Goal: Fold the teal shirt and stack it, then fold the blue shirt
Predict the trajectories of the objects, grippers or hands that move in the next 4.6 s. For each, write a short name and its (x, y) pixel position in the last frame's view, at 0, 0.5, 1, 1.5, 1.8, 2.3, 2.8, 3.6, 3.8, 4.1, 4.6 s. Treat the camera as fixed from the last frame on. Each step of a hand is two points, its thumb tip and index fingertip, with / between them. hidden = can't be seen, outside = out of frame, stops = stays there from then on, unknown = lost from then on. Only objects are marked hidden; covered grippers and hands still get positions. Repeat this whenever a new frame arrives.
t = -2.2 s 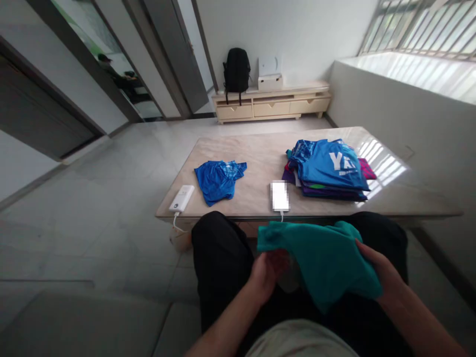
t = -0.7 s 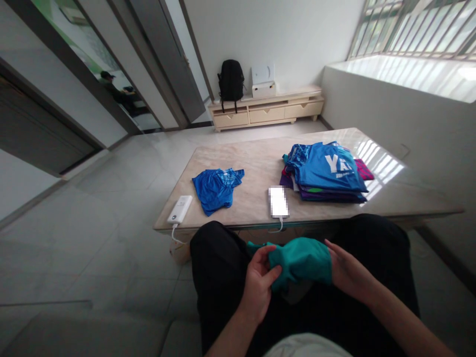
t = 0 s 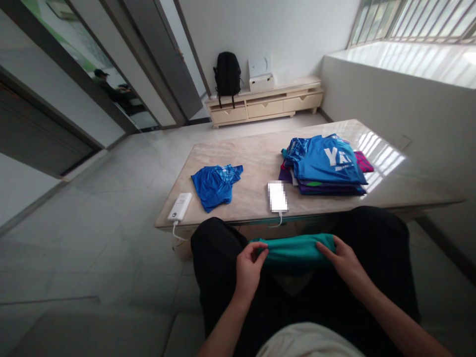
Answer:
teal shirt: (295, 252) (292, 251) (293, 254) (293, 254) (291, 255) (301, 208) (355, 69) (326, 159) stops
left hand: (268, 249)/(266, 247) (263, 247)/(259, 236) (267, 262)/(267, 247) (261, 257)/(270, 255) (262, 258)/(268, 260) (269, 170)/(271, 168) (319, 52)/(312, 55) (250, 176)/(249, 173) (223, 181)/(216, 176) (223, 185)/(215, 180) (220, 185)/(214, 181)
right hand: (316, 242)/(318, 242) (315, 257)/(310, 234) (315, 251)/(318, 228) (314, 253)/(311, 243) (319, 252)/(312, 247) (341, 165)/(336, 163) unknown

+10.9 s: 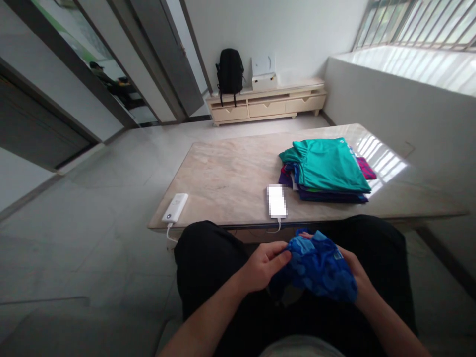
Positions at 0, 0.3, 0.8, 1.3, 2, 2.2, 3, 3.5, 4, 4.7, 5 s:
blue patterned shirt: (318, 266) (313, 265) (302, 266) (302, 257) (305, 266) (302, 266) (290, 274) (266, 277) (285, 261) (300, 272) (306, 261)
left hand: (292, 253)/(293, 266) (291, 249)/(295, 255) (298, 254)/(297, 259) (283, 263)/(292, 258) (301, 268)/(300, 253) (294, 262)/(297, 255) (283, 286)/(287, 287) (222, 273)/(222, 279) (236, 230)/(232, 221) (293, 279)/(299, 256) (273, 268)/(285, 261)
right hand: (320, 268)/(314, 247) (325, 243)/(321, 232) (320, 248)/(308, 235) (321, 252)/(309, 243) (319, 259)/(308, 253) (317, 261)/(307, 253) (283, 291)/(275, 263) (308, 256)/(301, 257) (319, 261)/(305, 233) (311, 271)/(302, 260) (337, 255)/(331, 241)

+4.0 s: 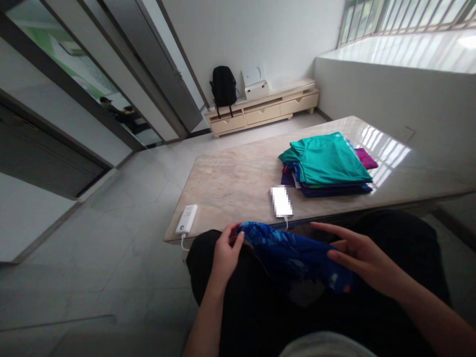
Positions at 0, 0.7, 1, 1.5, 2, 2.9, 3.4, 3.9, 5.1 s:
blue patterned shirt: (294, 256) (310, 264) (314, 253) (309, 254) (300, 252) (295, 252) (312, 265) (294, 271) (291, 250)
left hand: (244, 231)/(241, 224) (305, 273)/(307, 250) (284, 264)/(295, 257) (277, 268)/(275, 263) (259, 243)/(266, 243) (250, 240)/(257, 236) (265, 242)/(267, 246) (290, 243)/(292, 250) (296, 254)/(287, 234)
right hand: (325, 251)/(311, 227) (318, 261)/(309, 251) (340, 243)/(335, 231) (343, 242)/(338, 232) (339, 237)/(334, 231) (340, 240)/(337, 241) (350, 252)/(356, 262) (294, 248)/(292, 244) (294, 230)/(293, 229)

